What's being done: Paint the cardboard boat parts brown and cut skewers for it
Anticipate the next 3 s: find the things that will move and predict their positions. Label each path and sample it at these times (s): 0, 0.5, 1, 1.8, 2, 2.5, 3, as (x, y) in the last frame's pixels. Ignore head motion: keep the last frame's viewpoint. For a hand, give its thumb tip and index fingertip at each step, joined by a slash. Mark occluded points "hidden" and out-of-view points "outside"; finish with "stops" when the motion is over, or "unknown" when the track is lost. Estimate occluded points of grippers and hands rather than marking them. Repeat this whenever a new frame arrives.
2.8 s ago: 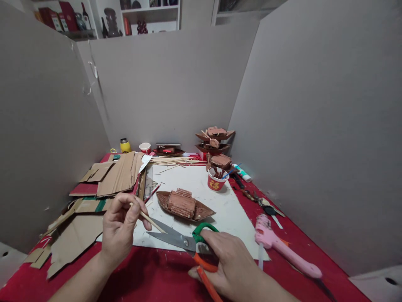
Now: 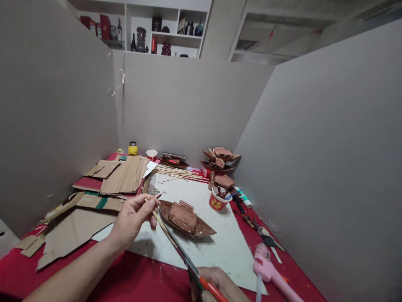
scissors with green and orange handles: (190, 266) (193, 252) (190, 258) (190, 261) (196, 250) (186, 258) (183, 253)
short bamboo skewer: (158, 219) (163, 218) (159, 218) (163, 214) (168, 216) (164, 226) (162, 224)
left hand: (157, 199)/(159, 207) (155, 197)/(160, 200) (155, 199)/(162, 199) (160, 200)/(165, 201) (158, 197)/(163, 197) (156, 204)/(154, 200) (156, 207)/(153, 204)
right hand: (202, 294)/outside (198, 283)/(202, 286) (195, 287)/(205, 276) (184, 280)/(206, 283) (194, 273)/(210, 273) (185, 291)/(199, 271) (183, 284)/(199, 269)

